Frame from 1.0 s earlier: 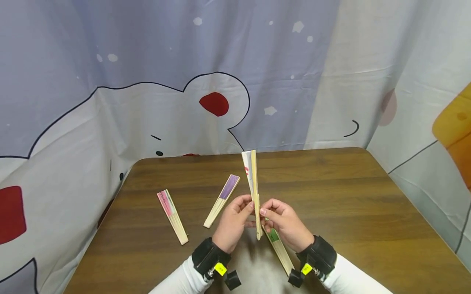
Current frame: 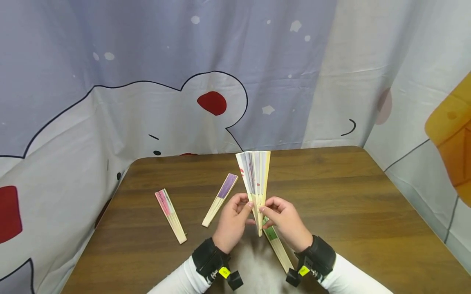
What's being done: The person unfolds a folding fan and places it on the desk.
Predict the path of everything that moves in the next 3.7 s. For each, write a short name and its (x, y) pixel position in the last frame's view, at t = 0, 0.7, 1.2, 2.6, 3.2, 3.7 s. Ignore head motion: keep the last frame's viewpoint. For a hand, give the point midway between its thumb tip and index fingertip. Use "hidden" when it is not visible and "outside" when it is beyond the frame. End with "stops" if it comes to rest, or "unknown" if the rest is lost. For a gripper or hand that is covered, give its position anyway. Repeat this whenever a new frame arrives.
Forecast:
white floral folding fan: (256, 188) (255, 186) (254, 181) (260, 170) (262, 168) (271, 165)
left hand: (251, 199) (247, 198) (243, 195) (235, 192) (237, 197) (232, 191)
right hand: (257, 207) (260, 202) (264, 198) (279, 189) (282, 186) (292, 183)

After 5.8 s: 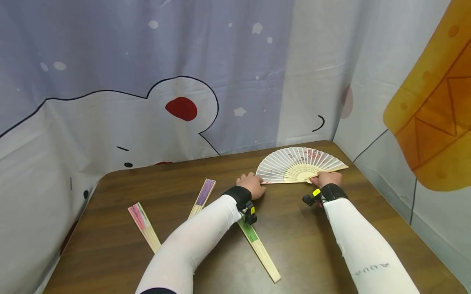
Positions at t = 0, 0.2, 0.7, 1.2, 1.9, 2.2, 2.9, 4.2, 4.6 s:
green folding fan: (257, 244) (257, 244) (257, 244) (257, 244) (257, 244) (256, 244) (254, 245) (244, 227) (229, 216)
left hand: (261, 184) (263, 183) (261, 181) (240, 185) (235, 224) (242, 233) (246, 235) (236, 223) (222, 210)
right hand: (310, 175) (317, 174) (325, 170) (317, 173) (261, 224) (256, 235) (255, 237) (242, 220) (228, 210)

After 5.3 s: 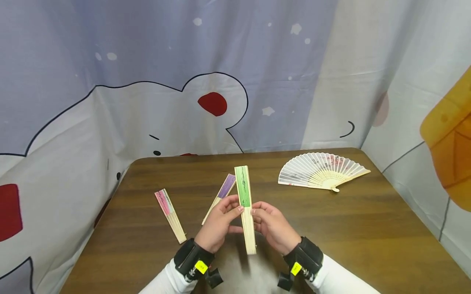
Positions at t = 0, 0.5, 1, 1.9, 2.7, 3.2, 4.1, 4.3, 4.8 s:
green folding fan: (246, 209) (247, 204) (247, 199) (248, 189) (248, 183) (248, 179) (247, 175) (247, 174) (246, 170)
left hand: (241, 201) (240, 199) (236, 198) (230, 195) (226, 191) (224, 192) (223, 193) (222, 193) (221, 200)
right hand: (247, 209) (250, 209) (251, 206) (261, 196) (264, 193) (266, 191) (270, 192) stops

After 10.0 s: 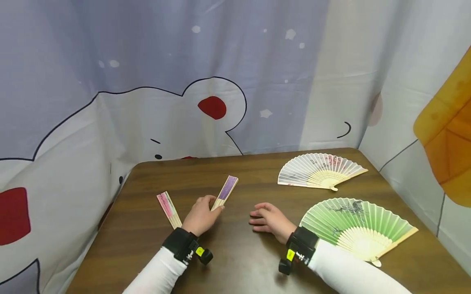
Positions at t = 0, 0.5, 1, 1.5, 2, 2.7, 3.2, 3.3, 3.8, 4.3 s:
purple folding fan: (221, 201) (221, 201) (224, 202) (226, 203) (230, 203) (239, 195) (240, 198) (240, 197) (242, 195) (244, 192)
left hand: (217, 202) (219, 202) (223, 202) (220, 200) (223, 201) (234, 198) stops
right hand: (253, 208) (231, 198) (227, 198) (229, 200) (229, 203) (241, 198) (244, 203) (243, 204) (243, 210) (245, 209)

